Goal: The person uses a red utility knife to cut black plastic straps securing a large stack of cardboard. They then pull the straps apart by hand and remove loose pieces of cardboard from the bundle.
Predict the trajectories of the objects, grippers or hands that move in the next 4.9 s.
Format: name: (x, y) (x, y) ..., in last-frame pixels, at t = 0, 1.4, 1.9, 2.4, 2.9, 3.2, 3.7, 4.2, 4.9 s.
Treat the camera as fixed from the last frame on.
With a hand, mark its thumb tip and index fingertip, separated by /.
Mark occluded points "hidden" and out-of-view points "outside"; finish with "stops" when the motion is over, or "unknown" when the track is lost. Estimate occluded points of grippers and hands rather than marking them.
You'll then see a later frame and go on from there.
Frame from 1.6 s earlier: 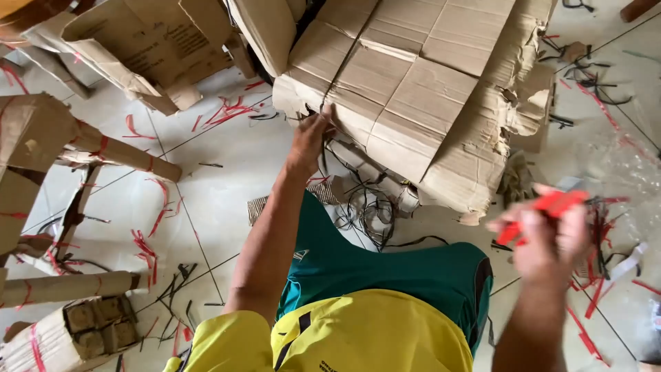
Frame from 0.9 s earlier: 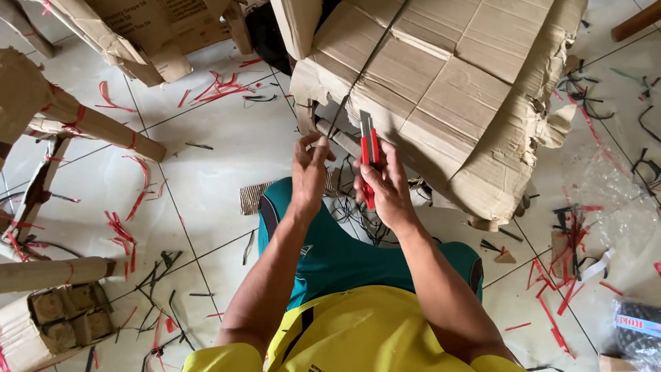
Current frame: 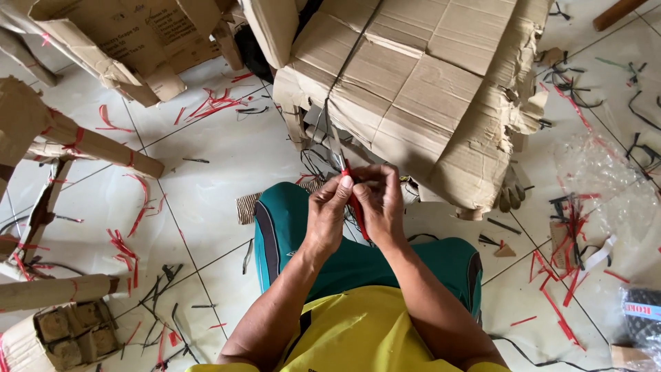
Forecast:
red utility knife: (348, 184) (332, 138) (327, 147) (555, 293) (502, 344) (489, 326) stops
cardboard-wrapped chair: (411, 88) (411, 88) (411, 88) (411, 88) (433, 88) (448, 89) (397, 100) (354, 87) (350, 67)
long black plastic strap: (318, 165) (338, 208) (367, 198) (341, 228) stops
left hand: (352, 180)/(363, 175) (306, 125)/(312, 134) (294, 152)/(302, 138) (466, 241)/(468, 204) (533, 227)/(567, 183) (524, 234)/(557, 196) (394, 218)/(438, 187) (315, 191)/(327, 139) (278, 125)/(287, 133)
right hand: (351, 182)/(362, 170) (319, 145)/(329, 133) (323, 161)/(333, 148) (549, 288)/(554, 294) (499, 347)/(506, 355) (534, 269)/(538, 262) (464, 233)/(461, 210) (431, 137)/(480, 102) (423, 95)/(391, 105)

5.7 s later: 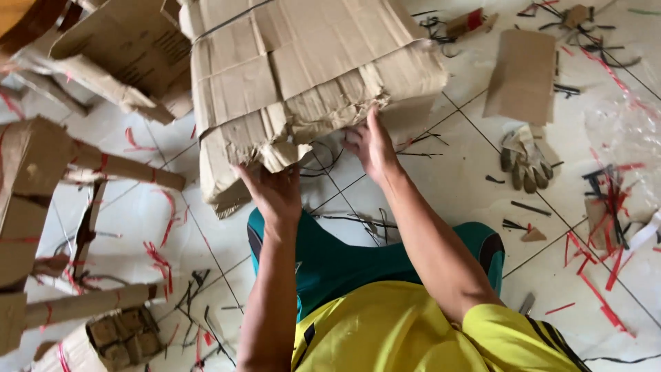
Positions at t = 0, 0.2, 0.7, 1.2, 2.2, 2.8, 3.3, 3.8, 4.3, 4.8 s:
cardboard-wrapped chair: (308, 74) (326, 82) (328, 90) (315, 94) (334, 72) (330, 71) (334, 71) (318, 92) (339, 102) (302, 94)
left hand: (236, 166)/(263, 148) (361, 186)/(359, 174) (452, 124)/(403, 112) (421, 140)/(407, 146) (434, 137)/(434, 65) (408, 117)/(431, 80) (405, 112)/(430, 83) (441, 144)/(409, 137) (462, 152)/(441, 151) (425, 153)/(402, 144)
right hand: (375, 99)/(366, 108) (434, 144)/(443, 137) (419, 114)/(444, 97) (417, 149)/(434, 115) (431, 138)/(448, 88) (408, 139)/(430, 111) (410, 129)/(432, 114) (412, 136)/(419, 126) (414, 171)/(444, 144) (419, 218)/(435, 195)

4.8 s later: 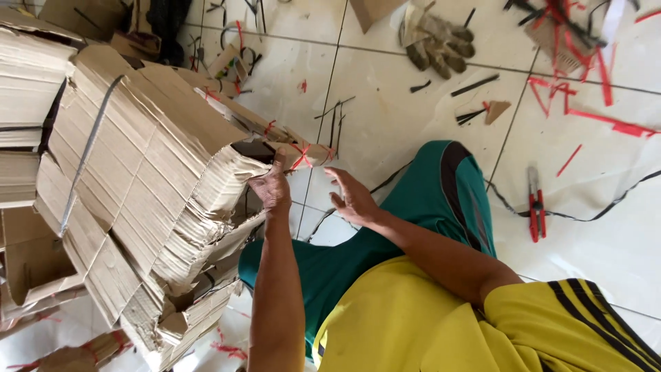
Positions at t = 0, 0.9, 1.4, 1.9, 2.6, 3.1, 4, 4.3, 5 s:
cardboard-wrapped chair: (150, 196) (130, 181) (152, 207) (159, 183) (145, 241) (142, 233) (141, 207) (142, 205) (137, 197)
left hand: (286, 144)/(271, 149) (271, 166)/(265, 180) (280, 198)/(277, 191) (286, 187)/(280, 173) (100, 301)/(94, 303) (115, 297)/(126, 301) (108, 295)/(127, 266) (109, 298)/(124, 268) (108, 285)/(131, 259)
right hand: (331, 195)/(324, 168) (428, 108)/(434, 80) (431, 118)/(434, 84) (431, 100)/(435, 76) (187, 213)/(206, 177) (173, 174)/(207, 150) (126, 120)/(164, 85) (123, 118)/(160, 87) (131, 99)/(174, 99)

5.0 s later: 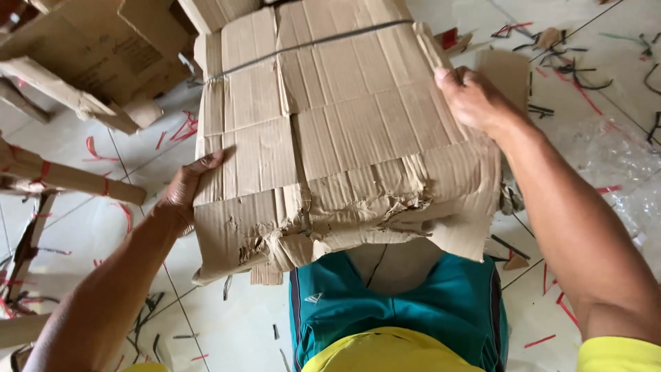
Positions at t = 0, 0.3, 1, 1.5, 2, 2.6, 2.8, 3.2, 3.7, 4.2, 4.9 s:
cardboard-wrapped chair: (336, 119) (333, 111) (328, 125) (322, 118) (334, 124) (330, 124) (331, 122) (359, 115) (409, 92) (408, 92) (395, 80)
left hand: (219, 158)/(232, 149) (215, 151)/(224, 163) (298, 210)/(278, 143) (294, 213)/(271, 146) (266, 212)/(233, 165) (251, 225)/(197, 224) (248, 220)/(212, 221) (278, 207)/(250, 211) (376, 205)/(354, 177) (367, 193)/(342, 162) (398, 182)/(337, 136)
right hand: (443, 67)/(444, 92) (438, 73)/(461, 89) (329, 187)/(322, 117) (331, 179)/(306, 134) (324, 196)/(310, 133) (321, 196)/(309, 134) (322, 195)/(310, 133) (355, 172)/(348, 118) (347, 207)/(386, 168) (343, 196)/(366, 155) (363, 166)/(370, 144)

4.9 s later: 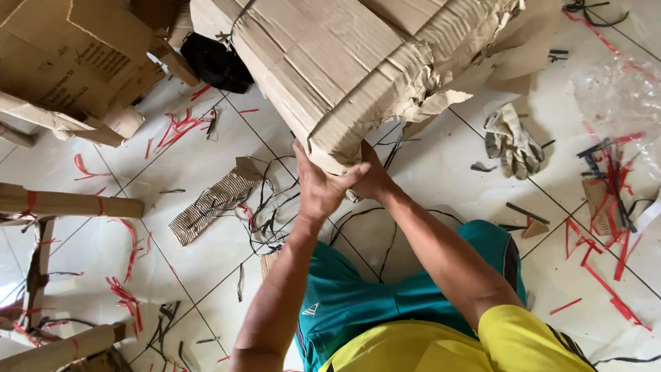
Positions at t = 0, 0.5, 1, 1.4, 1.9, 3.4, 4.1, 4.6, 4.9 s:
cardboard-wrapped chair: (351, 52) (342, 52) (343, 53) (328, 53) (356, 65) (346, 67) (338, 59) (337, 75) (355, 85)
long black plastic strap: (423, 206) (423, 206) (423, 206) (423, 206) (423, 206) (419, 204) (425, 179) (482, 178) (475, 176)
left hand: (371, 167)/(300, 125) (368, 154)/(306, 128) (360, 139)/(313, 136) (358, 135)/(309, 130) (323, 132)/(307, 124) (375, 152)/(335, 127) (375, 148)/(337, 126) (373, 138)/(337, 119) (386, 134)/(348, 116)
right hand: (332, 154)/(339, 127) (326, 159)/(326, 134) (324, 153)/(341, 129) (319, 159)/(338, 137) (355, 243)/(366, 207) (418, 201)/(420, 204) (428, 183)/(432, 177) (635, 173)/(652, 170) unknown

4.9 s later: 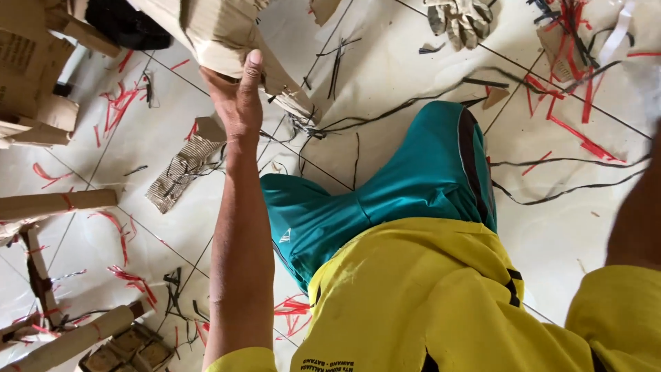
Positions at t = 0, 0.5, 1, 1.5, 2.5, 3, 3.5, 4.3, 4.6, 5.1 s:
cardboard-wrapped chair: (217, 16) (201, 21) (205, 37) (174, 10) outside stops
long black plastic strap: (421, 86) (404, 88) (380, 119) (449, 93) (306, 124) (309, 123) (311, 127) (312, 126) (312, 132) (268, 122)
left hand: (257, 58)/(223, 53) (250, 61)/(213, 53) (251, 63)/(217, 59) (239, 70)/(208, 67) (208, 76)/(229, 76) (216, 73)/(235, 79) (224, 75)/(239, 77) (221, 87)/(235, 81) (214, 90)/(224, 82) (181, 109)/(199, 114)

